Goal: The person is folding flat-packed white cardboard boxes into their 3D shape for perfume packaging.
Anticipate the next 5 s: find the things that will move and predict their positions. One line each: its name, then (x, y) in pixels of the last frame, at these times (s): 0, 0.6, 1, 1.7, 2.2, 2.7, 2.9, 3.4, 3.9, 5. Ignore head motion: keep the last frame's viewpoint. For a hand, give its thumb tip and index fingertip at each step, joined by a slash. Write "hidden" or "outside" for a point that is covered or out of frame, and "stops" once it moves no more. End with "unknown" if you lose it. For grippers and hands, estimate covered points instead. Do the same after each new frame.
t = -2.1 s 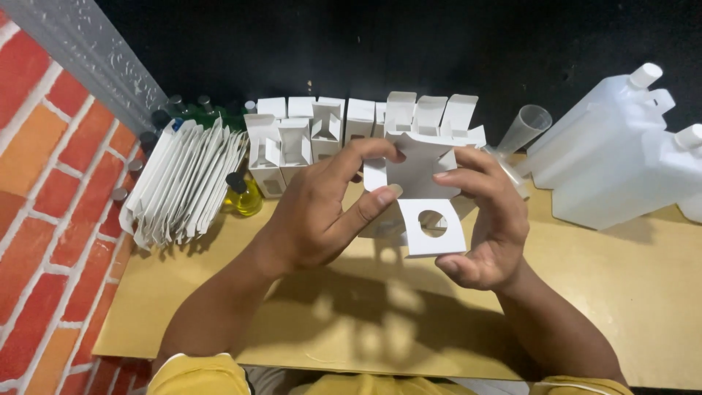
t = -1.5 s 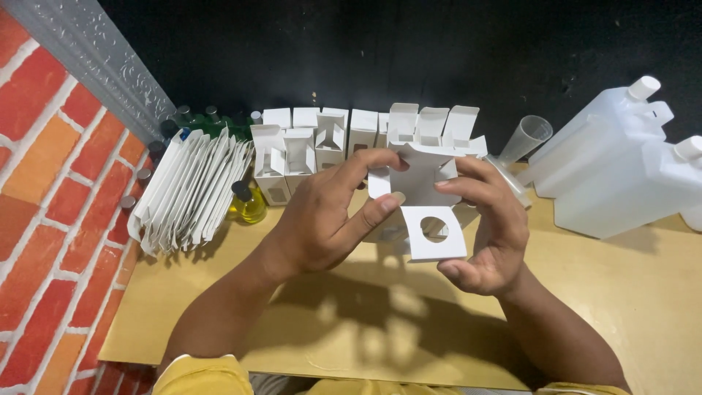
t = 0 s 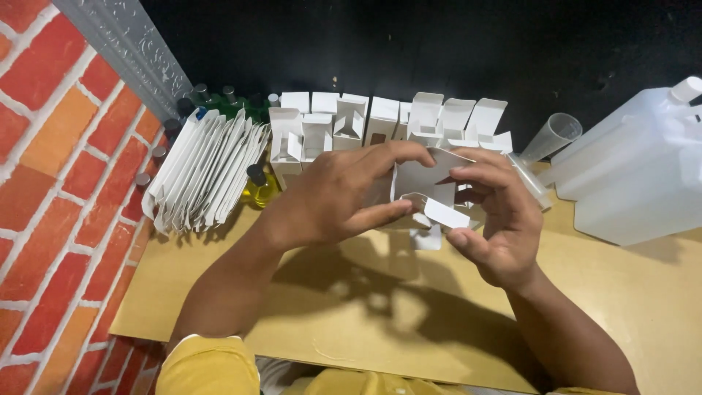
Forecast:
white cardboard perfume box: (426, 192) (426, 190) (430, 192) (451, 185) (453, 192) (445, 196) (435, 201) (435, 194) (437, 188) (428, 185)
left hand: (415, 210)/(426, 161) (418, 200)/(416, 147) (420, 210)/(425, 157) (430, 209)/(406, 137) (432, 223)/(436, 170) (413, 222)/(415, 169) (404, 225)/(409, 179) (409, 217)/(409, 169) (422, 223)/(406, 170) (413, 214)/(392, 174)
right hand: (454, 229)/(456, 174) (450, 210)/(456, 174) (455, 201)/(461, 174) (490, 195)/(516, 164) (474, 214)/(482, 152) (452, 240)/(456, 156) (451, 239)/(468, 166) (480, 225)/(466, 205) (466, 190)/(502, 152) (464, 221)/(501, 185)

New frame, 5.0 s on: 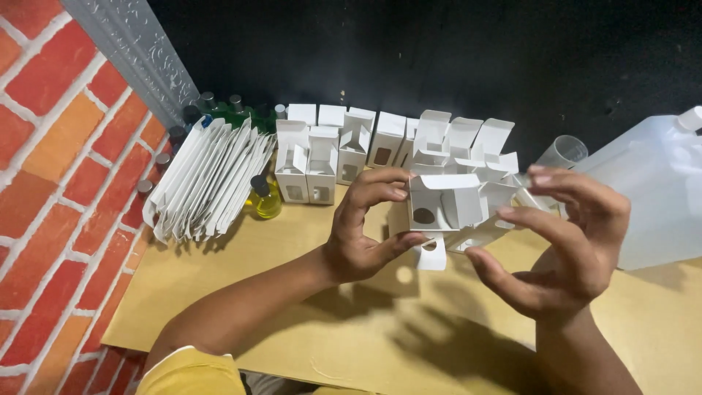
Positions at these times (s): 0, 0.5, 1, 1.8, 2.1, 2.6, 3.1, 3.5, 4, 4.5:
white cardboard perfume box: (435, 208) (437, 209) (434, 208) (391, 171) (400, 206) (390, 212) (382, 208) (353, 188) (358, 198) (370, 157)
left hand: (419, 236)/(399, 195) (415, 240)/(400, 191) (408, 242)/(388, 185) (378, 203)/(384, 124) (377, 239)/(408, 160) (383, 247)/(414, 171) (367, 190)/(387, 160) (349, 189)/(367, 154) (357, 193)/(375, 161) (367, 209)/(376, 212)
right hand: (472, 246)/(510, 212) (455, 240)/(489, 193) (450, 255)/(487, 182) (437, 229)/(467, 166) (403, 246)/(434, 171) (386, 245)/(395, 198) (384, 225)/(394, 194) (378, 203)/(361, 165) (369, 183)/(364, 177) (371, 174)/(360, 140)

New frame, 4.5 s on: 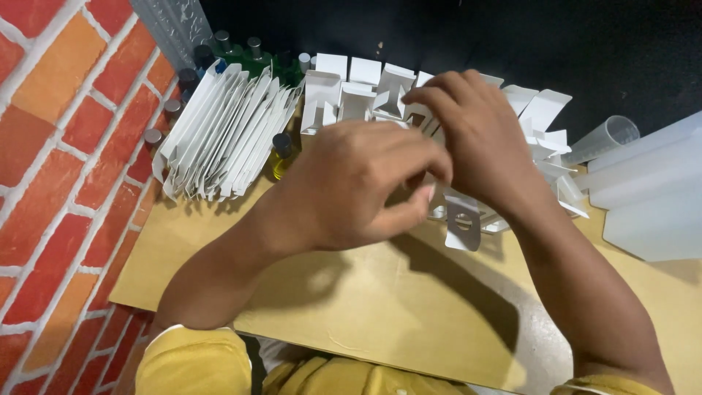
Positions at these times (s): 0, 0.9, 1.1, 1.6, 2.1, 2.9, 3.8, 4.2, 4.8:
white cardboard perfume box: (419, 123) (386, 127) stops
white cardboard perfume box: hidden hidden hidden hidden hidden hidden (258, 134) (282, 105) (459, 188)
left hand: (430, 183)/(437, 188) (417, 186)/(383, 199) (419, 184)/(385, 199) (414, 203)/(421, 181) (414, 194)/(415, 172) (404, 203)/(393, 207) (417, 203)/(399, 204) (418, 205)/(401, 196) (384, 196)/(383, 195)
right hand: (414, 142)/(408, 102) (363, 290)/(362, 272) (358, 301)/(363, 283) (297, 147)/(302, 149) (256, 127)/(254, 126) (251, 130)/(240, 126) (235, 114)/(234, 111) (235, 88)/(240, 86) (478, 204)/(471, 184)

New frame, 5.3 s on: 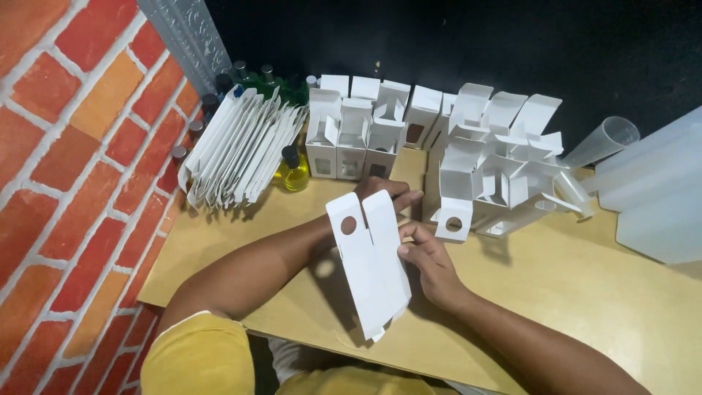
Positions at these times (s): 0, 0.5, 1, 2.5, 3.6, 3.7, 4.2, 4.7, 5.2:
white cardboard perfume box: (371, 263) (379, 233) (385, 233) (405, 220) (411, 236) (412, 240) (414, 239) (408, 231) (388, 210)
left hand: (418, 193)/(404, 209) (352, 206)/(386, 193) (386, 215)/(387, 190) (380, 197)/(394, 217) (377, 221)/(389, 233) (381, 225)/(401, 216) (369, 265)/(409, 208) (395, 257)/(402, 222) (391, 227)/(392, 204)
right hand: (404, 244)/(397, 241) (414, 229)/(408, 224) (413, 243)/(395, 223) (415, 248)/(397, 233) (435, 269)/(404, 243) (428, 273)/(402, 245) (402, 272)/(413, 234) (395, 271)/(422, 218) (399, 267)/(409, 202)

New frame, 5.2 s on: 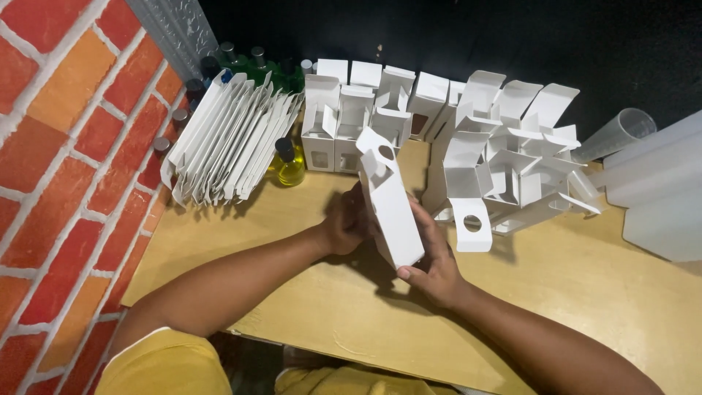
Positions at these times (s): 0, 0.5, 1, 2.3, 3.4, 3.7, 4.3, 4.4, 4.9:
white cardboard perfume box: (389, 208) (380, 209) (376, 201) (382, 208) (385, 213) (393, 215) (406, 237) (409, 242) (416, 257)
left hand: (393, 228)/(394, 202) (374, 223)/(372, 170) (360, 209)/(371, 169) (365, 227)/(393, 165) (383, 202)/(369, 144) (376, 190)/(361, 145) (392, 294)/(391, 267) (391, 295)/(398, 268) (392, 269)/(412, 226)
right hand: (400, 269)/(411, 199) (397, 276)/(403, 211) (411, 262)/(402, 212) (402, 266)/(386, 256) (392, 278)/(386, 280) (403, 271)/(387, 280) (425, 295)/(395, 283) (431, 297)/(395, 282) (463, 300)/(424, 309)

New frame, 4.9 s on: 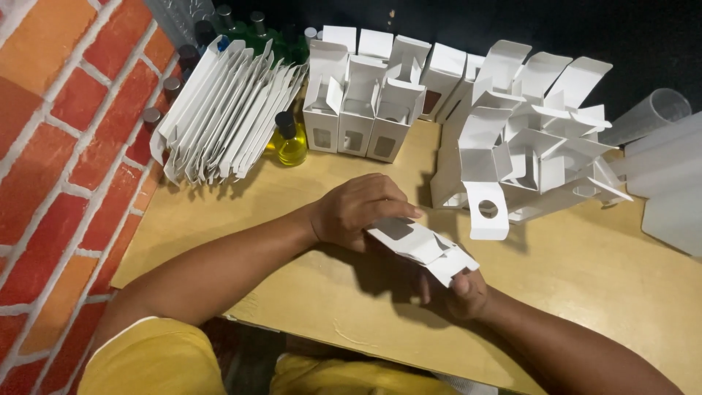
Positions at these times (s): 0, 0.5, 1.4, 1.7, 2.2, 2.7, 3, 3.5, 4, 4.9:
white cardboard perfume box: (421, 246) (413, 226) (401, 203) (405, 222) (413, 222) (409, 233) (409, 236) (403, 227) (406, 221) (407, 205)
left hand: (396, 258)/(419, 212) (382, 254)/(409, 205) (401, 243)/(404, 161) (404, 253)/(410, 181) (401, 254)/(414, 203) (394, 273)/(401, 208) (397, 279)/(406, 212) (397, 264)/(402, 212) (380, 246)/(404, 203) (394, 232)/(406, 197)
right hand: (471, 294)/(427, 302) (412, 266)/(407, 247) (414, 251)/(442, 198) (414, 259)/(453, 206) (419, 266)/(461, 224) (412, 270)/(451, 224) (413, 272)/(445, 230) (399, 268)/(440, 215) (403, 261)/(445, 209) (414, 257)/(452, 207)

